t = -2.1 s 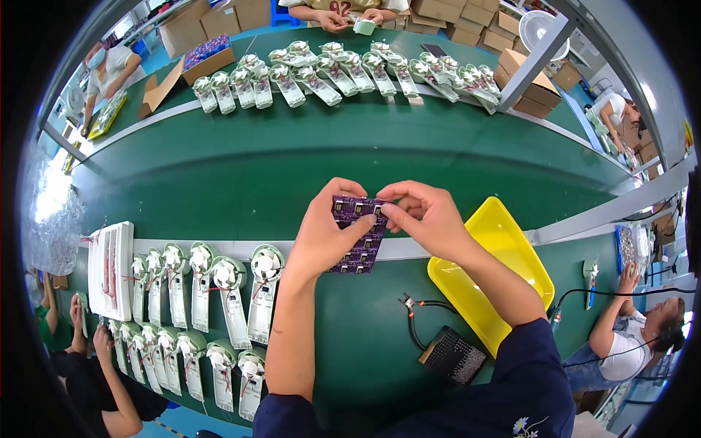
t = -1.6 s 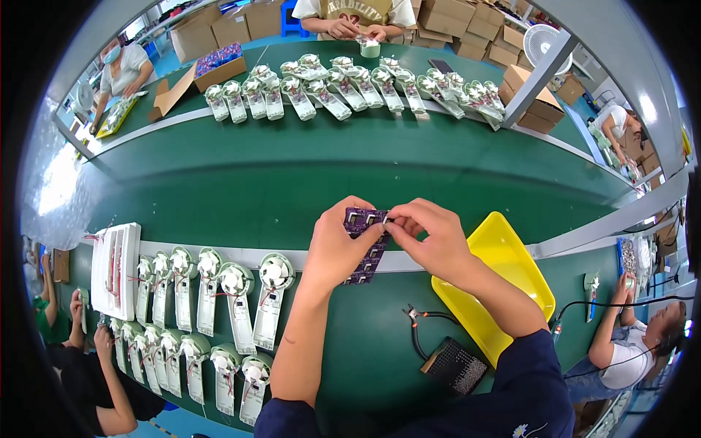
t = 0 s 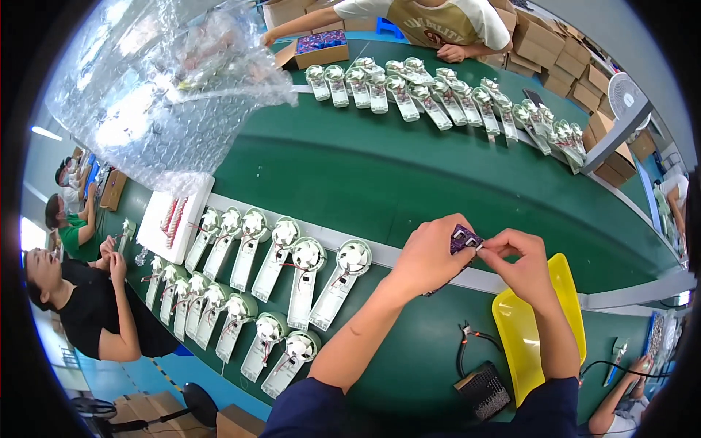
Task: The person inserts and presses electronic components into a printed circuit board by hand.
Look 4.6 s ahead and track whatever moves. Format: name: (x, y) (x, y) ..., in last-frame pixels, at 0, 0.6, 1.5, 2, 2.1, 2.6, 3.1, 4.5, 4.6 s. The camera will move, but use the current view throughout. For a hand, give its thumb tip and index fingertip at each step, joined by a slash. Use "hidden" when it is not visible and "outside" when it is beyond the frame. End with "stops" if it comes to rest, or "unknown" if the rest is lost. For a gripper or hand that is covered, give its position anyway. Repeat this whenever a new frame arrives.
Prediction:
purple circuit board panel: (456, 255) (459, 247) (446, 262) (444, 264) (443, 265) (440, 264) (440, 261) (474, 246) (476, 245)
left hand: (470, 250)/(465, 240) (472, 252)/(466, 241) (464, 252)/(458, 242) (464, 255)/(455, 243) (463, 255)/(455, 243) (464, 255)/(456, 243) (462, 242)/(459, 222) (480, 244)/(478, 226) (479, 244)/(475, 227)
right hand: (481, 254)/(486, 249) (483, 252)/(488, 247) (477, 259)/(481, 252) (478, 259)/(479, 252) (480, 261)/(480, 253) (479, 252)/(482, 247) (518, 219)/(522, 198) (495, 246)/(496, 240) (496, 246)/(496, 241)

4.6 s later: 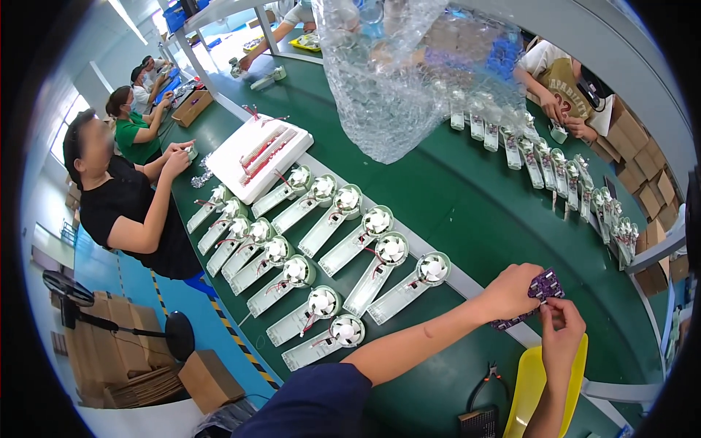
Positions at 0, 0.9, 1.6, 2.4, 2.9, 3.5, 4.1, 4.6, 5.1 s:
purple circuit board panel: (532, 300) (533, 302) (532, 303) (523, 303) (520, 303) (531, 305) (541, 302) (537, 334) (505, 339)
left hand: (535, 300)/(538, 285) (534, 304)/(536, 288) (533, 306)/(537, 288) (532, 306)/(538, 292) (529, 305)/(535, 293) (543, 304)/(545, 288) (556, 297)/(562, 275) (546, 335)/(551, 297) (515, 345)/(514, 305)
right hand: (547, 307)/(548, 303) (545, 310)/(547, 308) (545, 311)/(548, 307) (543, 314)/(546, 304) (540, 313)/(545, 303) (578, 304)/(576, 302) (589, 308)/(589, 297) (560, 341)/(552, 333) (524, 350)/(524, 341)

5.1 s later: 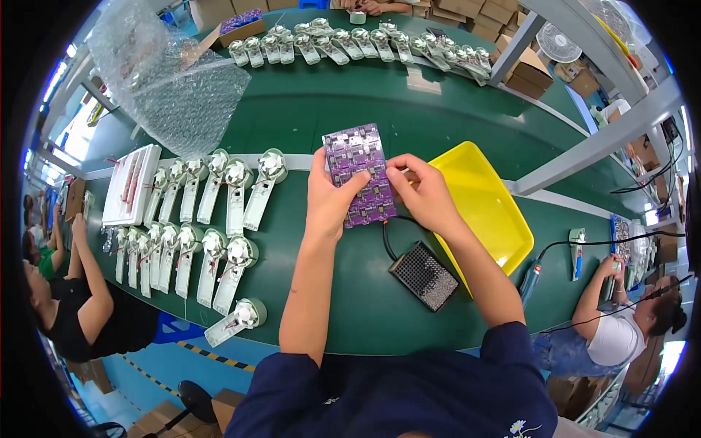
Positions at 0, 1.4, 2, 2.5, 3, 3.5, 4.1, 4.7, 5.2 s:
purple circuit board panel: (359, 176) (350, 169) (348, 168) (349, 169) (351, 168) (348, 166) (351, 169) (355, 166) (361, 167)
left hand: (368, 173)/(346, 146) (357, 173)/(344, 143) (356, 171)/(343, 143) (357, 173)/(345, 145) (356, 174)/(346, 142) (346, 168)/(341, 140) (351, 175)/(354, 154) (354, 175)/(359, 155) (356, 177)/(362, 157)
right hand: (387, 175)/(384, 169) (372, 176)/(368, 165) (375, 175)/(367, 166) (372, 178)/(369, 166) (371, 171)/(370, 165) (422, 118)/(423, 104) (358, 171)/(359, 162) (361, 175)/(363, 171) (365, 175)/(366, 169)

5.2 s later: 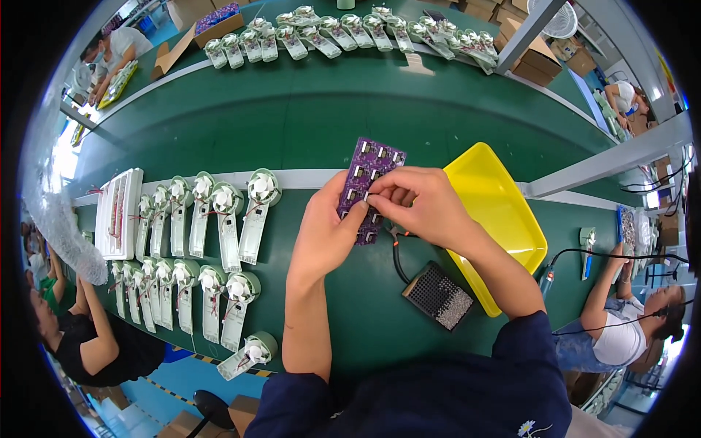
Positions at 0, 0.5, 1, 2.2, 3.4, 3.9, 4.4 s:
purple circuit board panel: (368, 191) (368, 197) (366, 209) (371, 221) (359, 199) (363, 195) (370, 200)
left hand: (363, 204)/(368, 178) (367, 210)/(372, 186) (357, 228)/(364, 199) (358, 249)/(364, 211) (351, 203)/(358, 177) (350, 200)/(363, 174) (360, 204)/(374, 181)
right hand: (374, 202)/(374, 193) (371, 209)/(374, 198) (373, 228)/(374, 216) (383, 249)/(382, 239) (408, 139)/(400, 135) (358, 197)/(353, 179) (360, 205)/(358, 194)

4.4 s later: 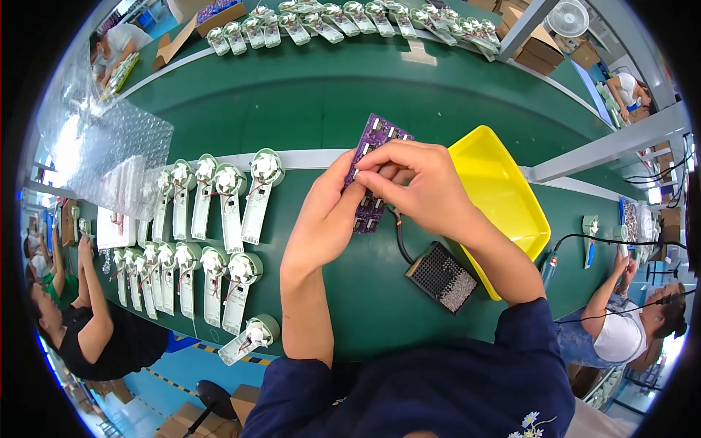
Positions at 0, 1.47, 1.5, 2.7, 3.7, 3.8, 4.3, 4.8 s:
purple circuit board panel: (375, 174) (386, 188) (387, 188) (394, 198) stops
left hand: (364, 178)/(378, 156) (366, 205)/(383, 166) (365, 206)/(382, 167) (361, 210)/(382, 166) (367, 223)/(380, 170) (367, 224)/(379, 170) unknown
right hand: (365, 178)/(363, 167) (379, 204)/(374, 187) (379, 204)/(374, 188) (383, 213)/(377, 200) (383, 223)/(378, 205) (383, 218)/(380, 201) (381, 222)/(381, 209) (379, 225)/(382, 213)

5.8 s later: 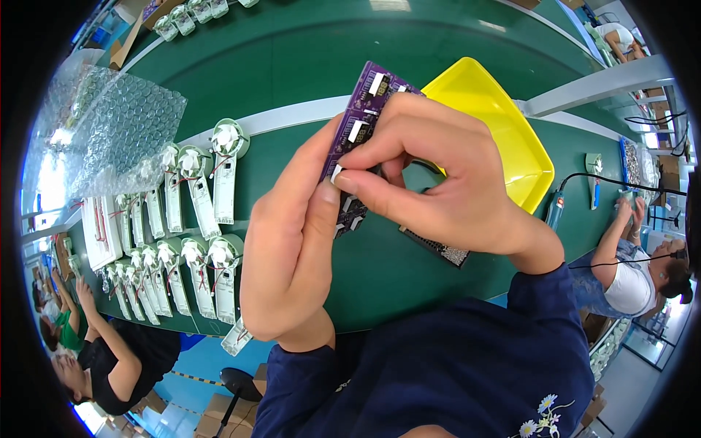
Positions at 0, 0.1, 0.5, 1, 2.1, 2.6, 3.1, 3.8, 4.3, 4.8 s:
purple circuit board panel: (365, 150) (364, 149) (366, 148) (374, 152) (437, 234) (482, 391) (481, 407) (491, 365) (488, 300) (427, 183)
left hand: (334, 183)/(346, 121) (334, 181)/(346, 120) (336, 181)/(350, 121) (349, 187)/(362, 126) (391, 238)/(417, 163) (465, 392)/(501, 336) (468, 414)/(495, 347) (476, 359)/(499, 303) (475, 268)/(498, 234) (422, 153)/(448, 142)
right hand: (351, 182)/(355, 167) (352, 181)/(356, 166) (355, 180)/(358, 167) (360, 183)/(363, 171) (535, 188)/(543, 159) (547, 370)/(564, 298) (546, 390)/(562, 323) (614, 336)/(598, 277) (516, 264)/(515, 260) (442, 147)/(437, 138)

